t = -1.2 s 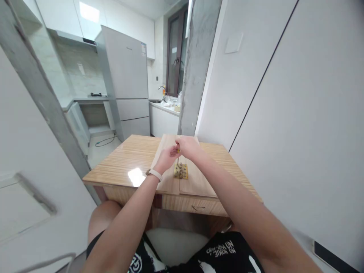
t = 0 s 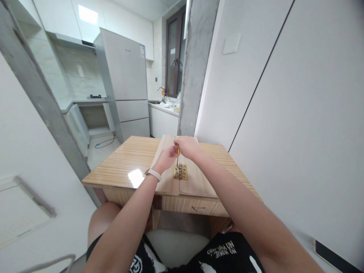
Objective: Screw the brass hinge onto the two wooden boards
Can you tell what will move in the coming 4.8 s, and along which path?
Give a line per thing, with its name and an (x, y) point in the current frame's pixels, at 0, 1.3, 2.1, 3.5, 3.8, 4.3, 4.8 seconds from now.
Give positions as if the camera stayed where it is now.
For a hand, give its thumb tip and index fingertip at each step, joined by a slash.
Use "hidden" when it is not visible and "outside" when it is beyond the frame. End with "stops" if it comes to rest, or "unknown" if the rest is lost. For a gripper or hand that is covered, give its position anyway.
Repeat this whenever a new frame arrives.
left hand: (181, 155)/(182, 150) (181, 156)/(180, 152) (173, 164)/(177, 163) stops
right hand: (178, 146)/(178, 148) (175, 146)/(178, 144) (178, 148)/(176, 147) (175, 151)/(176, 150) (169, 151)/(176, 148) (174, 153)/(174, 150) (173, 151)/(175, 149)

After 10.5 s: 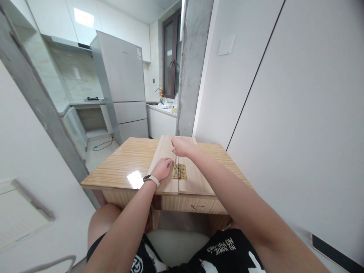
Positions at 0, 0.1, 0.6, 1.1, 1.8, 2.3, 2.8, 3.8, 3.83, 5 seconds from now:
yellow and black screwdriver: (176, 155) (177, 155) (176, 155) (175, 154) (191, 152) (196, 160) (196, 155) (191, 151) (191, 151) (187, 153)
left hand: (171, 164)/(175, 163) (171, 164)/(175, 162) (172, 164)/(175, 160) (177, 163)/(179, 163) (179, 162)/(176, 164) (172, 158)/(170, 162) (179, 156)/(179, 151) (190, 154)/(196, 143) (190, 154)/(196, 143) (191, 149)/(194, 143)
right hand: (173, 150)/(174, 147) (171, 148)/(175, 148) (177, 149)/(172, 145) (178, 153)/(171, 149) (196, 152)/(194, 151) (200, 160)/(201, 158) (197, 154)/(201, 147) (191, 152)/(192, 145) (191, 152)/(192, 145) (190, 165)/(189, 166)

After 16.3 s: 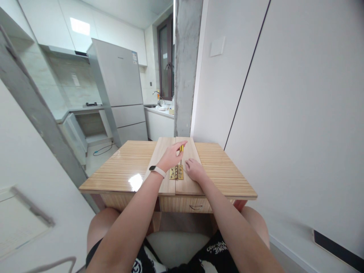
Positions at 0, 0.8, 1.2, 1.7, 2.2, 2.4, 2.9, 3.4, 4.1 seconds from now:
yellow and black screwdriver: (181, 152) (172, 150) (164, 150) (155, 152) (152, 154) (151, 153) (151, 152) (162, 155) (167, 155)
small dark screw: (181, 165) (181, 165) (179, 165) (178, 165) (178, 164) (176, 160) (171, 161) (165, 163) (165, 163)
left hand: (183, 152)/(189, 142) (175, 146)/(173, 140) (165, 144)/(162, 139) (155, 146)/(151, 142) (152, 148)/(148, 143) (151, 147)/(147, 142) (152, 147)/(147, 139) (162, 150)/(160, 143) (169, 150)/(168, 142)
right hand: (186, 165)/(185, 164) (185, 163)/(185, 164) (179, 164)/(181, 165) (182, 167)/(179, 167) (182, 165)/(179, 166) (177, 158)/(174, 159) (165, 160)/(165, 160) (185, 162)/(185, 159) (184, 164)/(183, 164)

